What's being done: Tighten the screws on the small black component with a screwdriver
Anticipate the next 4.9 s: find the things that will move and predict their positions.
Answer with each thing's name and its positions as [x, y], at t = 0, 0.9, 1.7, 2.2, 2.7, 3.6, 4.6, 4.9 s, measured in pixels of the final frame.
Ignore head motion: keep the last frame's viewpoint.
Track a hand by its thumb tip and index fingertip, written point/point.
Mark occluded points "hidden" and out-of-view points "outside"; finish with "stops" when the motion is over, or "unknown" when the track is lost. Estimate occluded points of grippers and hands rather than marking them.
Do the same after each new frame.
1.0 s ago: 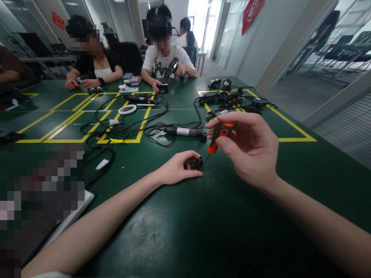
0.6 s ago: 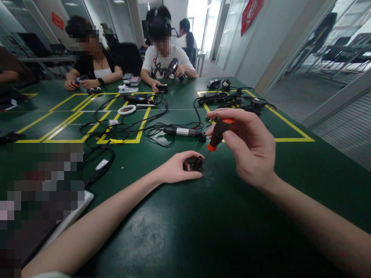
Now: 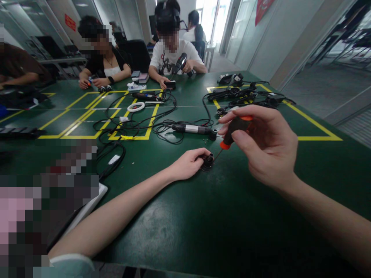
left hand: [202, 162]/[213, 163] [199, 164]/[210, 162] [200, 165]/[208, 160] [211, 174]/[209, 162] [211, 173]/[208, 160] [198, 164]/[211, 162] [201, 161]/[208, 160] [200, 161]/[209, 160]
right hand: [231, 134]/[232, 116] [231, 134]/[231, 117] [231, 131]/[230, 117] [235, 131]/[232, 116] [233, 131]/[229, 114] [230, 128]/[228, 113] [232, 130]/[228, 113] [239, 127]/[233, 108]

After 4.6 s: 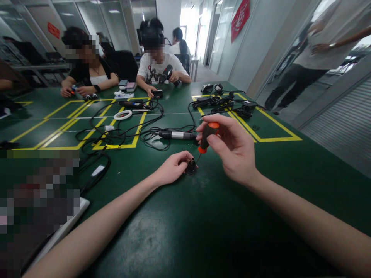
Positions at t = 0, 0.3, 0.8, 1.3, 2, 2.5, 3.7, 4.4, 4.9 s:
orange and black screwdriver: [205, 141] [206, 141] [206, 142] [204, 141] [205, 141] [204, 139] [210, 142] [220, 137] [217, 138]
left hand: [187, 167]/[193, 165] [186, 167]/[194, 165] [186, 167]/[196, 166] [188, 177]/[193, 164] [196, 178]/[196, 168] [191, 179]/[190, 164] [192, 183]/[196, 165] [193, 180]/[196, 167] [194, 179]/[195, 169]
right hand: [206, 137]/[201, 123] [211, 134]/[204, 118] [212, 136]/[204, 124] [207, 138]/[206, 119] [213, 135]/[204, 117] [213, 134]/[202, 120] [218, 129]/[209, 130] [228, 121]/[221, 132] [227, 118]/[217, 132]

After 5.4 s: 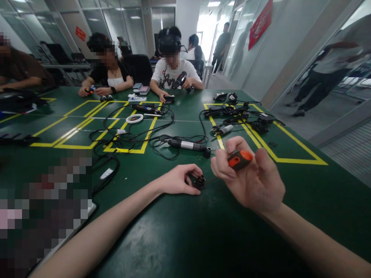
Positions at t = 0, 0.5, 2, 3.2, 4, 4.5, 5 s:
left hand: [202, 196]/[203, 180] [201, 196]/[202, 179] [201, 195]/[199, 181] [201, 194]/[202, 178] [192, 188]/[200, 179] [192, 181]/[201, 179] [192, 183]/[200, 179]
right hand: [255, 141]/[233, 157] [260, 147]/[229, 163] [259, 142]/[228, 165] [247, 141]/[224, 163] [247, 142]/[222, 166] [245, 145]/[220, 170] [239, 144]/[218, 166]

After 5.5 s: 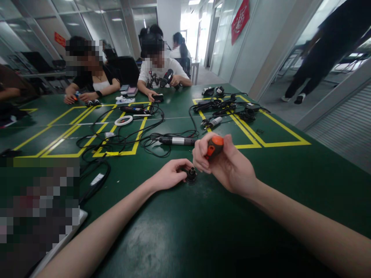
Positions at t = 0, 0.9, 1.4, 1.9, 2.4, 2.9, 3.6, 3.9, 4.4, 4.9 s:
left hand: [186, 178]/[196, 173] [194, 187]/[196, 174] [195, 186]/[196, 175] [195, 186]/[197, 170] [196, 186]/[196, 173] [196, 187]/[196, 173] [196, 187]/[195, 174] [195, 187]/[196, 176] [188, 179]/[197, 173] [187, 177]/[196, 174]
right hand: [223, 131]/[205, 156] [222, 138]/[208, 147] [232, 133]/[208, 151] [228, 127]/[208, 160] [228, 129]/[209, 157] [228, 134]/[209, 152] [223, 132]/[204, 157] [231, 137]/[209, 158] [231, 122]/[211, 160] [231, 134]/[213, 154]

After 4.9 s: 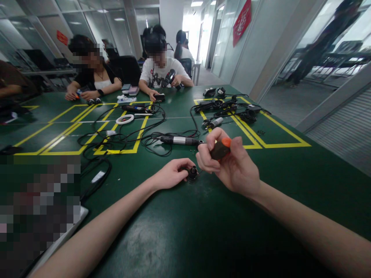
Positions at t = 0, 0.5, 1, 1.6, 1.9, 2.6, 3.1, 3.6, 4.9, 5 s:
orange and black screwdriver: [217, 152] [219, 150] [219, 150] [219, 148] [220, 151] [220, 154] [221, 151] [218, 146] [225, 151] [222, 153]
left hand: [187, 176]/[197, 173] [187, 175]/[197, 173] [185, 175]/[196, 174] [188, 179]/[196, 170] [193, 187]/[196, 172] [198, 187]/[195, 173] stops
right hand: [235, 132]/[215, 153] [240, 124]/[212, 155] [236, 124]/[213, 158] [231, 124]/[211, 154] [238, 129]/[214, 155] [238, 136]/[213, 156] [239, 128]/[215, 158] [231, 123]/[210, 151] [248, 125]/[220, 162] [243, 132]/[218, 156]

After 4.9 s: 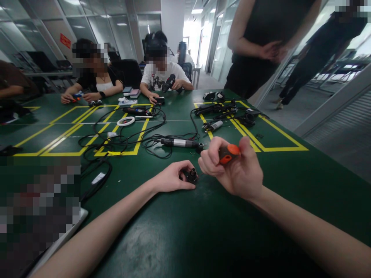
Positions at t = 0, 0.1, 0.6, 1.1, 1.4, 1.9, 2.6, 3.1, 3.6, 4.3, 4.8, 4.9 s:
orange and black screwdriver: [225, 154] [222, 156] [221, 150] [218, 153] [219, 149] [218, 153] [219, 156] [217, 160] [217, 157] [220, 152] [220, 155] [221, 156]
left hand: [197, 190]/[195, 176] [197, 190]/[195, 176] [198, 190]/[197, 178] [198, 190]/[196, 173] [198, 189]/[197, 174] [198, 189]/[197, 174] [198, 190]/[195, 175] [198, 188]/[194, 175] [193, 188]/[195, 175] [187, 180]/[195, 175] stops
right hand: [247, 129]/[219, 165] [242, 136]/[218, 159] [237, 125]/[218, 158] [233, 136]/[215, 156] [230, 129]/[214, 156] [229, 134]/[214, 157] [227, 136]/[213, 166] [229, 143]/[214, 163] [229, 142]/[217, 158] [232, 130]/[215, 156] [233, 133]/[215, 162] [234, 134]/[215, 162]

